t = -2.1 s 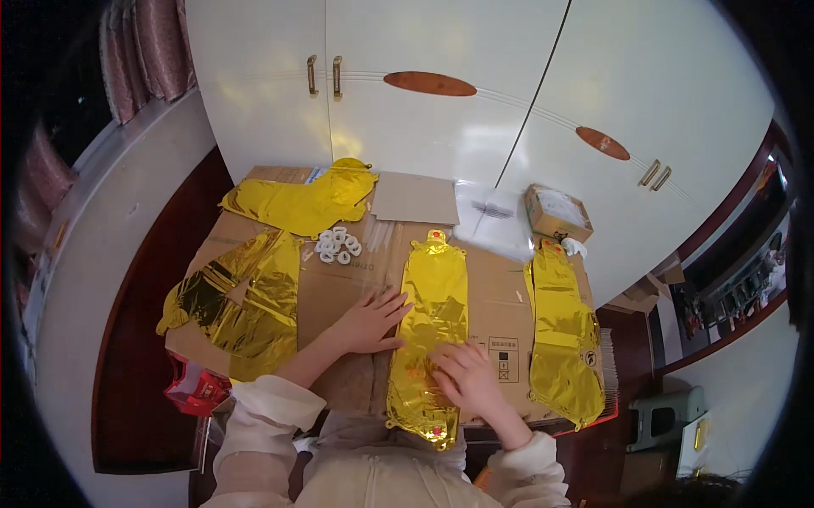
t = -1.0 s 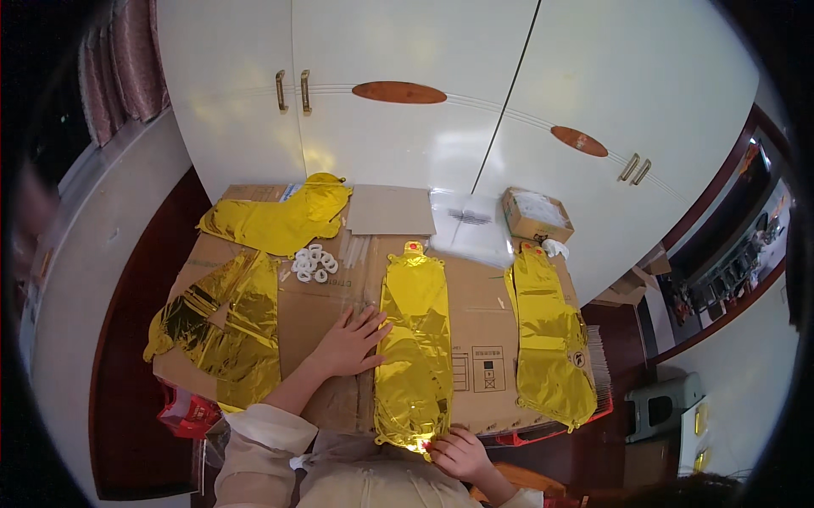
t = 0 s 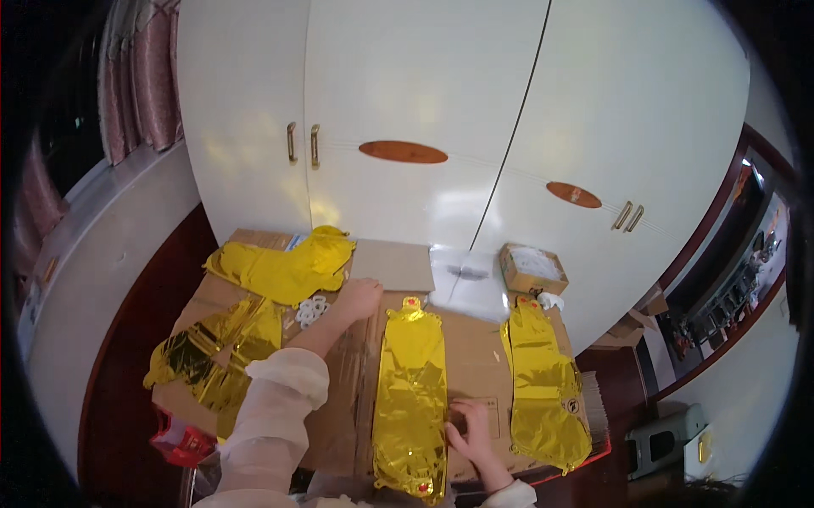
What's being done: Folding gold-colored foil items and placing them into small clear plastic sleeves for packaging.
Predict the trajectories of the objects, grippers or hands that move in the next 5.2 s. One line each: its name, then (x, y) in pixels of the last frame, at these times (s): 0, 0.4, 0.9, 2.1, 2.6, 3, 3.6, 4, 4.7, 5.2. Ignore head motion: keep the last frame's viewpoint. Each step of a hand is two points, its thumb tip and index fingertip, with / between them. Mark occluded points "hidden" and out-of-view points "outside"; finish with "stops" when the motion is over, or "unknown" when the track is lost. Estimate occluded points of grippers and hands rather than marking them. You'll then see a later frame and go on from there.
gold foil balloon: (412, 396) (410, 429) stops
grey cardboard backing card: (392, 265) (390, 264) (419, 369) (411, 378) stops
left hand: (376, 301)/(376, 292) (377, 287)/(375, 283) (396, 392)/(402, 383) (394, 401)/(405, 380) stops
right hand: (447, 426)/(455, 408) (449, 424)/(455, 407) (459, 373)/(465, 356) (441, 394)/(446, 373) (426, 405)/(432, 383) (427, 406)/(432, 384) (432, 401)/(433, 383) (433, 400)/(433, 382) (443, 491)/(426, 468) (441, 477)/(426, 465)

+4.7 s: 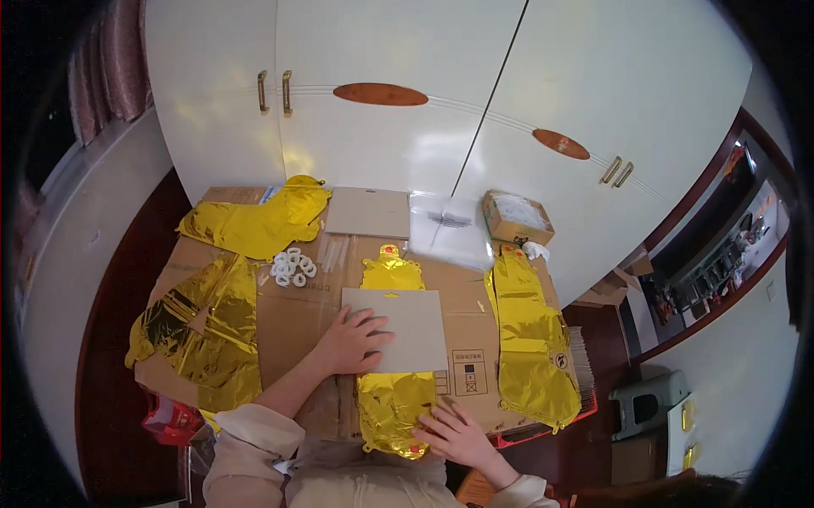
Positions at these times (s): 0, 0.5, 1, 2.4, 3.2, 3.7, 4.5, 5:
gold foil balloon: (397, 386) (394, 389) (395, 325) (395, 328) (392, 343) (388, 341) (401, 335) (405, 334)
grey cardboard backing card: (394, 330) (393, 330) (396, 330) (390, 332) (391, 350) (481, 311) stops
left hand: (378, 356)/(390, 337) (377, 356)/(389, 337) (366, 345)/(376, 330) (417, 412)/(418, 368) (427, 423)/(426, 380) (431, 424)/(430, 380) (427, 425)/(425, 381) (426, 425)/(422, 379)
right hand: (433, 451)/(413, 427) (429, 436)/(413, 424) (419, 318)/(425, 316) (409, 301)/(417, 291) (433, 312)/(428, 300) (525, 292)/(524, 288) (445, 354)/(434, 342) (443, 356)/(432, 340)

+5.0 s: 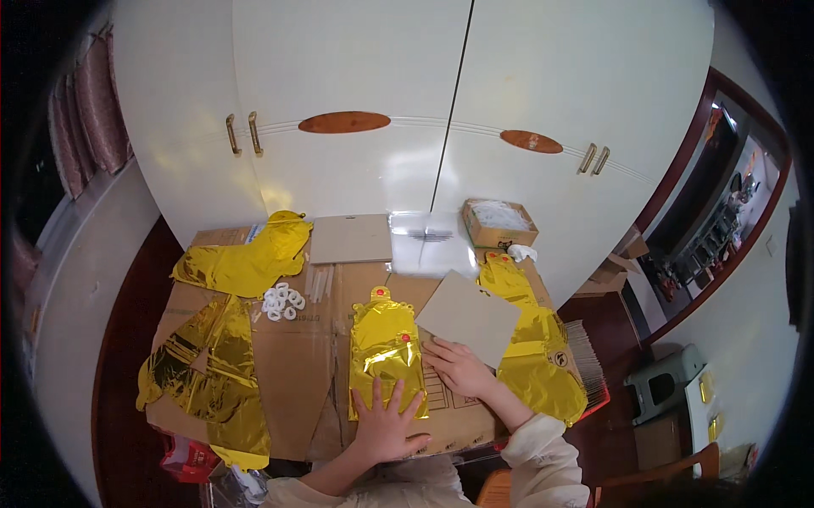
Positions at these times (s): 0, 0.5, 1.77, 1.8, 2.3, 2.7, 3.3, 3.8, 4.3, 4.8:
right hand: (440, 370)/(426, 356) (439, 390)/(424, 378) (420, 347)/(415, 328) (420, 345)/(416, 326) (396, 396)/(383, 371) (386, 348)/(379, 320) (353, 345)/(345, 318) (358, 407)/(345, 367) (357, 348)/(360, 338) (357, 339)/(366, 336)

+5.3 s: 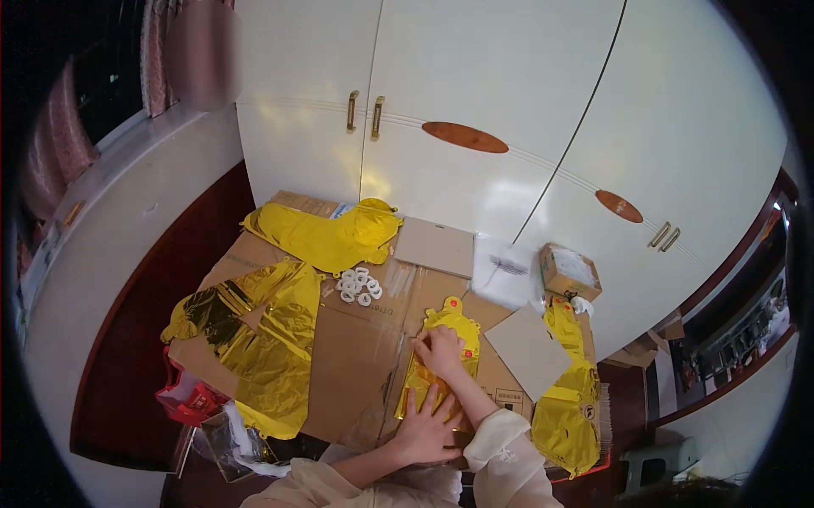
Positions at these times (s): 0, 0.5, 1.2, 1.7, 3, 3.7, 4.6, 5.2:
gold foil balloon: (439, 363) (442, 359) (437, 366) (443, 365) (447, 346) (443, 337) (447, 332) (437, 383)
grey cardboard backing card: (529, 351) (529, 351) (529, 351) (525, 346) (438, 412) (437, 402) stops
left hand: (460, 451)/(460, 411) (460, 451)/(460, 412) (461, 452)/(463, 408) (462, 458)/(468, 419) (436, 432)/(447, 411) (445, 434)/(453, 402) stops
right hand: (409, 352)/(419, 336) (403, 392)/(406, 339) (424, 327)/(434, 303) (514, 380)/(527, 352) (445, 459)/(436, 442) (462, 331)/(469, 316) (459, 352)/(457, 339) (464, 379)/(462, 372)

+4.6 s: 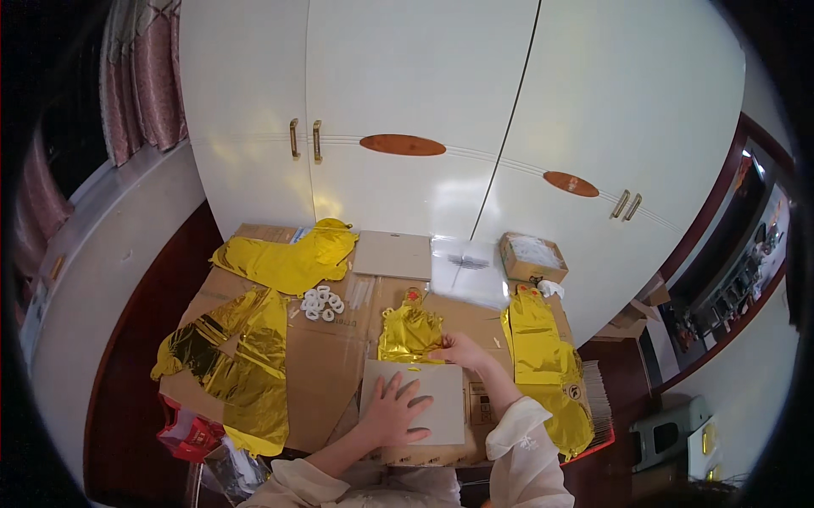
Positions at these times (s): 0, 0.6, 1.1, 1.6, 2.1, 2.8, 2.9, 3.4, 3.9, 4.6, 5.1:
gold foil balloon: (411, 334) (409, 385) (407, 388) (409, 386) (414, 397) (412, 397) (413, 397) (412, 396) stops
left hand: (427, 433)/(429, 399) (428, 433)/(427, 401) (425, 432)/(418, 399) (422, 433)/(413, 405) (410, 388)/(410, 362) (416, 394)/(411, 363) (412, 393)/(405, 362) (409, 381)/(418, 353) (414, 385)/(430, 368) (421, 378)/(431, 367) (422, 375)/(432, 366)
right hand: (427, 353)/(424, 340) (437, 377)/(434, 371) (437, 389)/(421, 379) (439, 402)/(424, 387) (435, 402)/(422, 386) (420, 391)/(427, 364) (421, 393)/(430, 364) (414, 406)/(433, 362) (410, 421)/(418, 389) (412, 395)/(418, 386) (414, 391)/(421, 385)

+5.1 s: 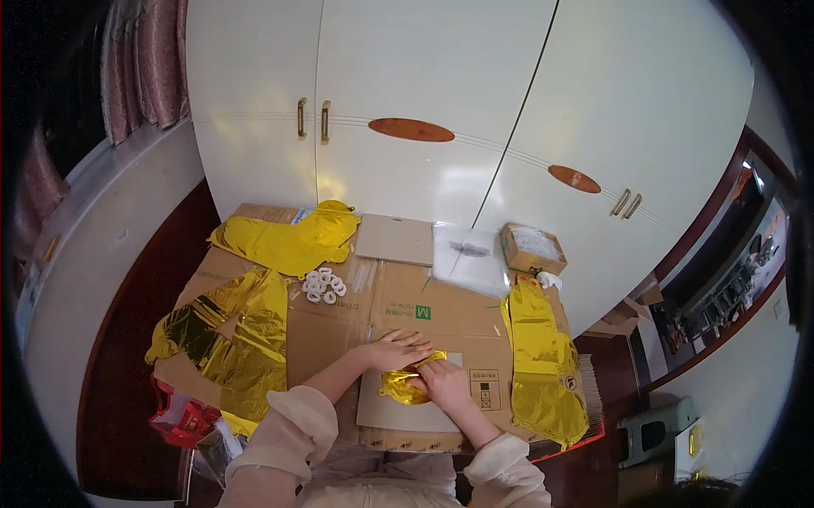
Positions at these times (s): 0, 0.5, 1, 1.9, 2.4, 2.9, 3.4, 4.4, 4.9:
gold foil balloon: (407, 380) (408, 378) (408, 377) (420, 374) (415, 376) (414, 376) (415, 374) (410, 386) (409, 399)
grey cardboard backing card: (410, 391) (410, 391) (410, 391) (410, 391) (410, 391) (410, 391) (415, 393) (498, 381) (499, 376)
left hand: (423, 360)/(432, 352) (425, 358)/(430, 351) (424, 358)/(430, 352) (419, 379)/(434, 353) (417, 382)/(435, 365) (423, 387)/(442, 379) (427, 384)/(443, 365) (426, 397)/(444, 368) (425, 413)/(435, 368)
right hand: (414, 376)/(422, 370) (420, 376)/(426, 371) (422, 384)/(421, 378) (400, 429)/(415, 392) (399, 429)/(414, 393) (400, 432)/(411, 399) (412, 435)/(407, 422) (503, 422)/(501, 411) (437, 392)/(440, 374)

